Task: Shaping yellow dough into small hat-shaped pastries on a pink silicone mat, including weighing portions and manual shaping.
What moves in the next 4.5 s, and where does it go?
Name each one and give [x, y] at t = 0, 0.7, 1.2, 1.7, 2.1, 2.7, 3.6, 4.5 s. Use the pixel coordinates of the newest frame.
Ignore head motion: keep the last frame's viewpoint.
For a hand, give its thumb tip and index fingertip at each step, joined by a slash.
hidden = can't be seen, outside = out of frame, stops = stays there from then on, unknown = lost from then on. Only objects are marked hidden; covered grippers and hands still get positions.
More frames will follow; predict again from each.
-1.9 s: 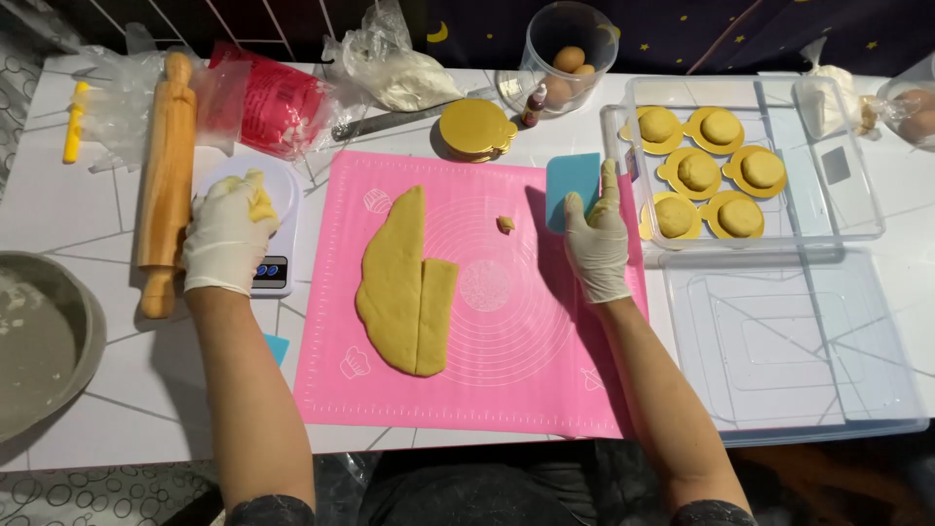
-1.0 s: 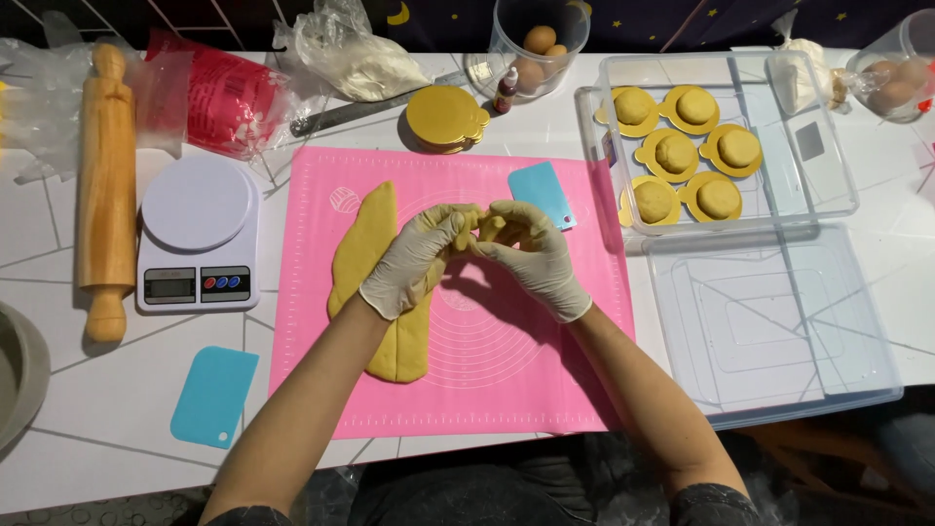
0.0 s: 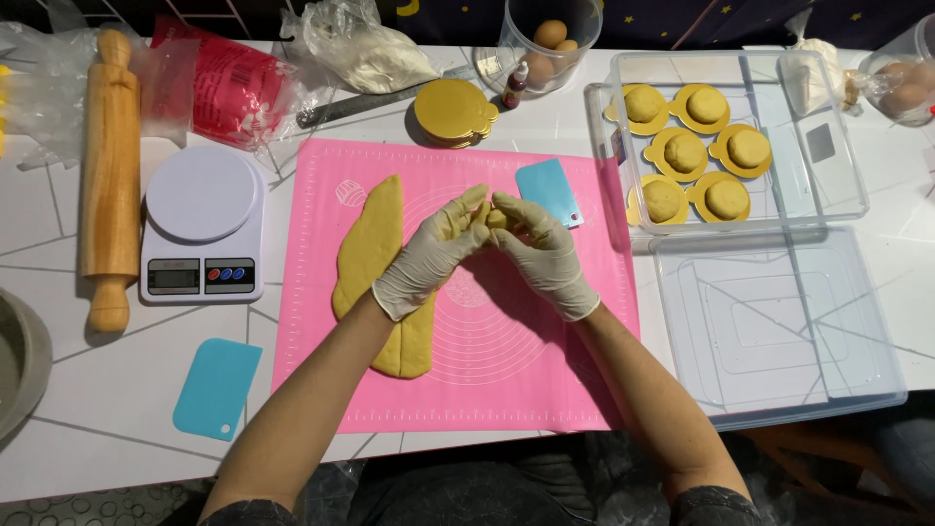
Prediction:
small yellow dough ball: [492, 218] [491, 217] [490, 230] [489, 225] [494, 230] [501, 246] [495, 223] [502, 226]
left hand: [490, 231]/[484, 187] [482, 215]/[479, 195] [500, 247]/[495, 207] [501, 230]/[495, 206] [505, 243]/[481, 204] [507, 242]/[506, 256] [500, 240]/[483, 218] [495, 232]/[495, 225]
right hand: [485, 237]/[494, 194] [496, 229]/[506, 193] [479, 244]/[494, 207] [476, 234]/[483, 204] [501, 230]/[496, 217] [502, 213]/[508, 238] [497, 239]/[501, 202] [530, 199]/[523, 195]

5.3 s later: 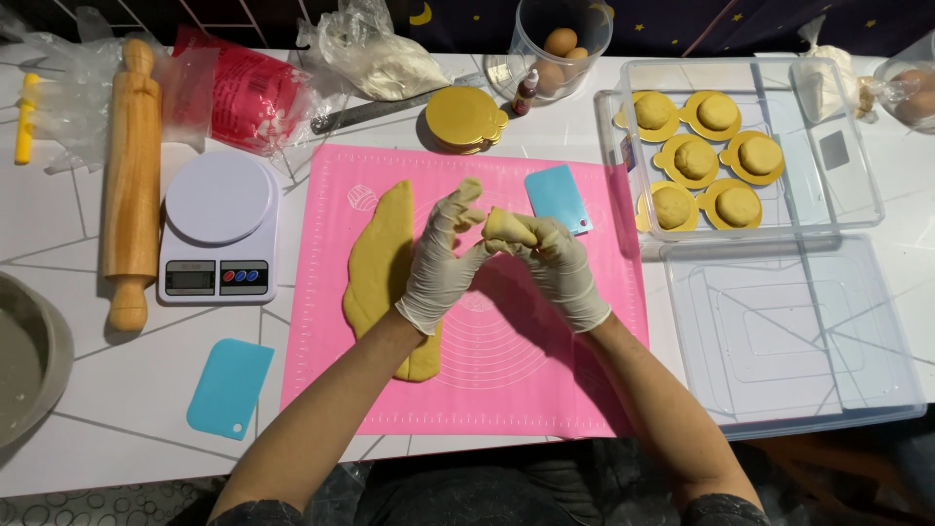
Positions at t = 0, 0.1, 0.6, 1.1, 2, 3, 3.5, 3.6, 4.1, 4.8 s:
small yellow dough ball: [507, 229] [506, 231] [507, 224] [505, 237] [504, 256] [514, 230] [509, 229] [514, 234] [520, 236] [494, 242]
left hand: [503, 240]/[478, 187] [504, 236]/[503, 197] [495, 235]/[493, 217] [501, 244]/[489, 227] [530, 274]/[516, 223] [500, 252]/[503, 199] [500, 237]/[493, 215] [501, 244]/[502, 221] [504, 251]/[501, 229] [508, 254]/[497, 211]
right hand: [504, 236]/[511, 234] [505, 239]/[505, 239] [507, 234]/[512, 218] [513, 242]/[488, 212] [505, 257]/[504, 227] [494, 246]/[507, 207] [472, 242]/[474, 195] [498, 243]/[500, 218] [507, 246]/[506, 246] [484, 263]/[477, 263]

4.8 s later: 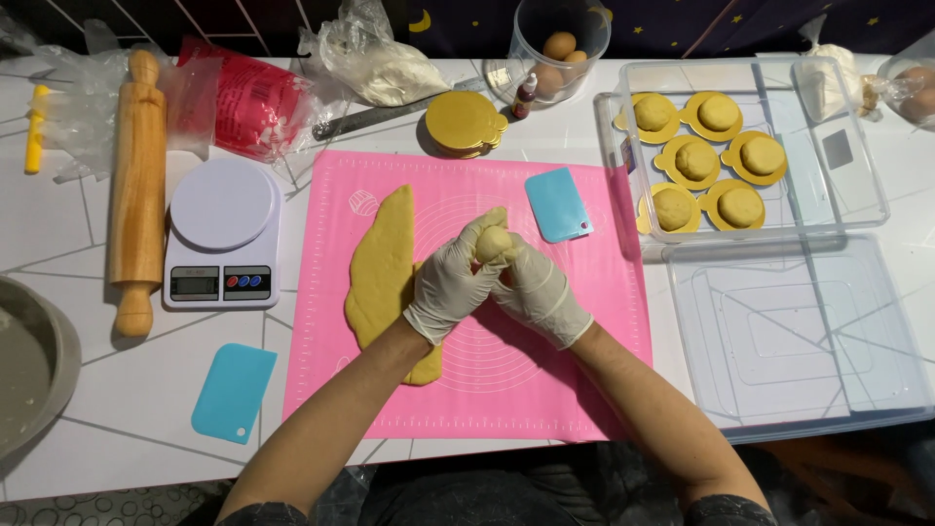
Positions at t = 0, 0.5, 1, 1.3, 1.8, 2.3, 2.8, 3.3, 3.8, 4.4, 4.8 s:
small yellow dough ball: [494, 244] [507, 240] [499, 235] [502, 237] [493, 230] [514, 240] [518, 250] [526, 239] [501, 231] [494, 234] [500, 226]
left hand: [508, 256]/[496, 213] [495, 254]/[508, 205] [509, 252]/[488, 212] [515, 259]/[494, 216] [508, 247]/[487, 209] [493, 234]/[504, 197] [516, 254]/[517, 216] [506, 250]/[515, 208] [507, 247]/[496, 215] [501, 230]/[500, 228] [500, 235]/[495, 224]
right hand: [484, 265]/[477, 265] [511, 270]/[500, 264] [496, 257]/[499, 204] [510, 268]/[503, 252] [492, 266]/[507, 195] [504, 263]/[493, 237] [476, 267]/[478, 235] [501, 247]/[500, 222] [496, 232]/[499, 207] [504, 232]/[503, 230] [501, 232]/[508, 199]

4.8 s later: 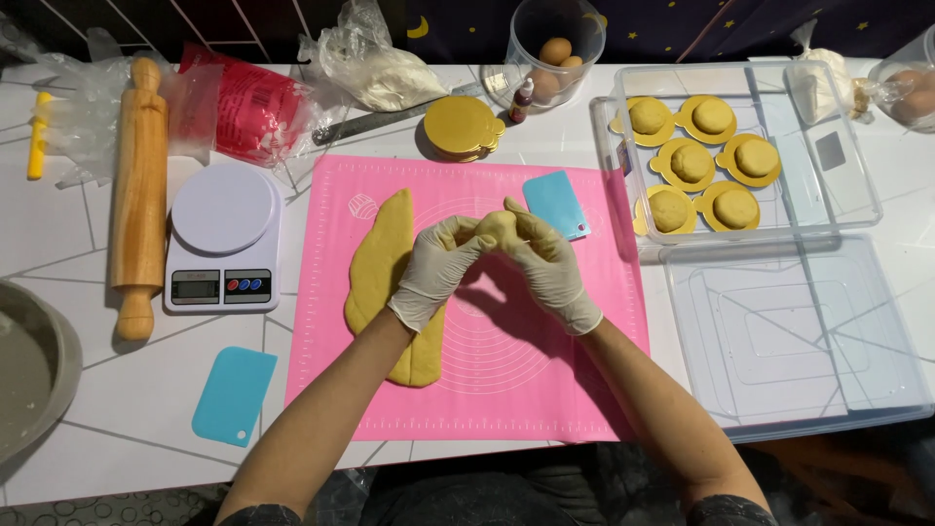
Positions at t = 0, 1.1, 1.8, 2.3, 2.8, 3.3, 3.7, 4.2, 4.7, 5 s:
small yellow dough ball: [498, 229] [498, 241] [496, 247] [520, 246] [524, 247] [498, 257] [503, 258] [502, 243] [505, 248] [489, 233]
left hand: [497, 238]/[493, 228] [509, 250]/[498, 207] [505, 272]/[484, 227] [516, 257]/[516, 225] [515, 271]/[526, 239] [520, 275]/[510, 232] [521, 275]/[512, 237] [502, 251]/[505, 219] [519, 264]/[515, 215] [502, 253]/[491, 219]
right hand: [499, 235]/[505, 202] [504, 257]/[513, 260] [467, 281]/[488, 211] [490, 267]/[497, 247] [504, 264]/[488, 250] [487, 274]/[470, 248] [488, 273]/[489, 251] [504, 251]/[474, 237] [516, 219]/[519, 255] [492, 259]/[486, 240]

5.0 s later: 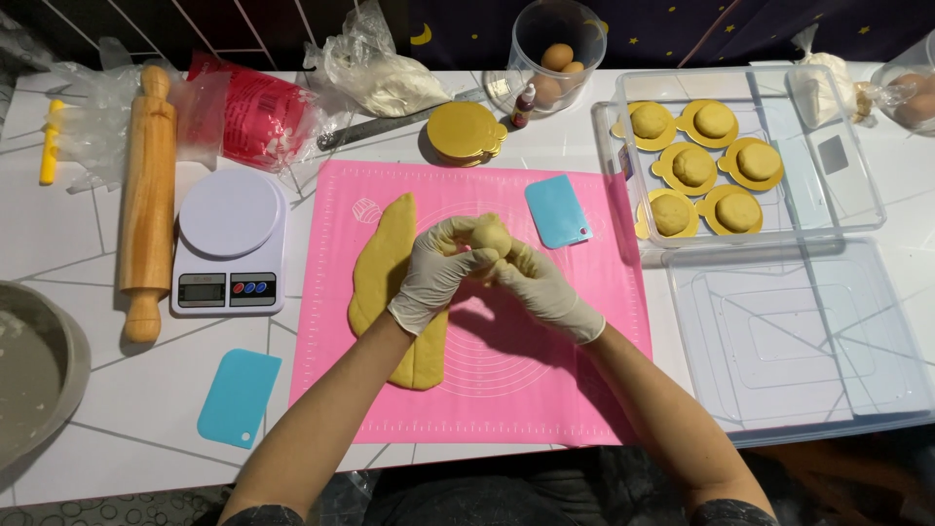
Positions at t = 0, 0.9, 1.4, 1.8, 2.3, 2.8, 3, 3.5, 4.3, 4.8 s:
small yellow dough ball: [491, 237] [493, 244] [528, 216] [540, 224] [518, 241] [505, 251] [557, 235] [554, 224] [500, 254] [521, 263]
left hand: [503, 256]/[493, 222] [518, 262]/[500, 227] [541, 213]/[502, 131] [457, 176]/[444, 95] [488, 227]/[505, 102] [430, 222]/[469, 59] [530, 257]/[545, 119] [506, 244]/[532, 106] [455, 223]/[471, 133] [491, 259]/[508, 184]
right hand: [494, 262]/[488, 243] [516, 243]/[494, 261] [571, 139]/[500, 72] [568, 191]/[539, 83] [541, 237]/[533, 121] [544, 218]/[517, 103] [607, 157]/[564, 48] [600, 185]/[531, 70] [532, 210]/[516, 147] [550, 222]/[525, 166]

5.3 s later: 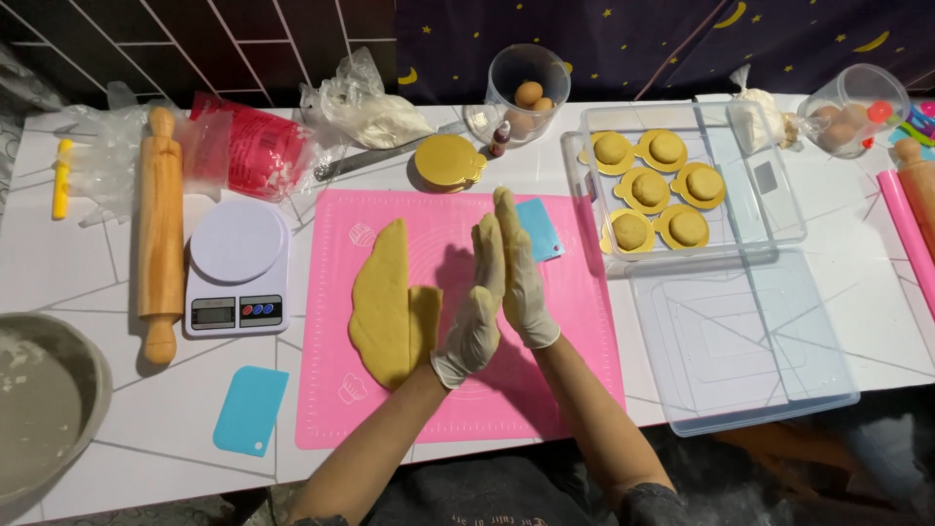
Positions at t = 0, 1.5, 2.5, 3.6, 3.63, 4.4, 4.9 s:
small yellow dough ball: [504, 281] [462, 295] [477, 294] [507, 283] [508, 292] [474, 296] [488, 295]
left hand: [497, 270]/[501, 228] [444, 267]/[451, 203] [451, 264]/[461, 206] [496, 304]/[493, 234] [508, 304]/[496, 236] [454, 272]/[461, 233] [470, 280]/[475, 221]
right hand: [517, 243]/[506, 196] [488, 274]/[476, 231] [508, 262]/[484, 221] [521, 248]/[498, 213] [520, 246]/[499, 214] [491, 290]/[483, 239] [504, 271]/[498, 227]

